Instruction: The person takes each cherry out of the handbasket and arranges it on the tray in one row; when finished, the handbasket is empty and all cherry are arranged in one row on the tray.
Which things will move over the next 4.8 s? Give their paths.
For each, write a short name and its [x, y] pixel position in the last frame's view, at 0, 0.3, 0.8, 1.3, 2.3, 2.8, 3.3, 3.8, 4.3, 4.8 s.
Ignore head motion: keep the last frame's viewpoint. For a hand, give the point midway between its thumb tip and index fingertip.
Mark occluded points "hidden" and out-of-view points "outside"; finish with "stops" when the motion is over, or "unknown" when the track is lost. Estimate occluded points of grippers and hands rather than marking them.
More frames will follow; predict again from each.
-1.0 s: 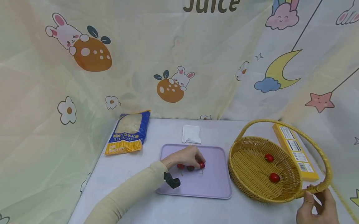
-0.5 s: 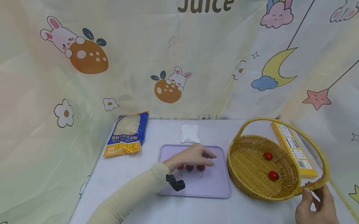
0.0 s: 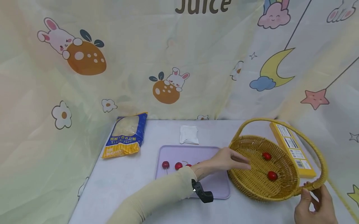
red cherry: [272, 176] [272, 176] [272, 176] [270, 177] [268, 177] [268, 174] [267, 171] [247, 161] [227, 157] [216, 161]
left hand: [252, 167] [268, 171] [276, 174] [278, 174] [275, 176] [276, 180] [273, 174] [252, 163] [232, 158] [220, 163]

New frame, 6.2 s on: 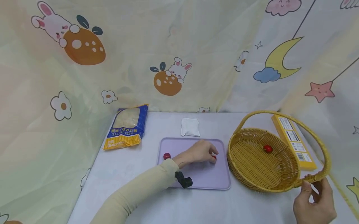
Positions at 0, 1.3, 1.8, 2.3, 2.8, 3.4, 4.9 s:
red cherry: [268, 149] hidden hidden hidden hidden [252, 152] [222, 155]

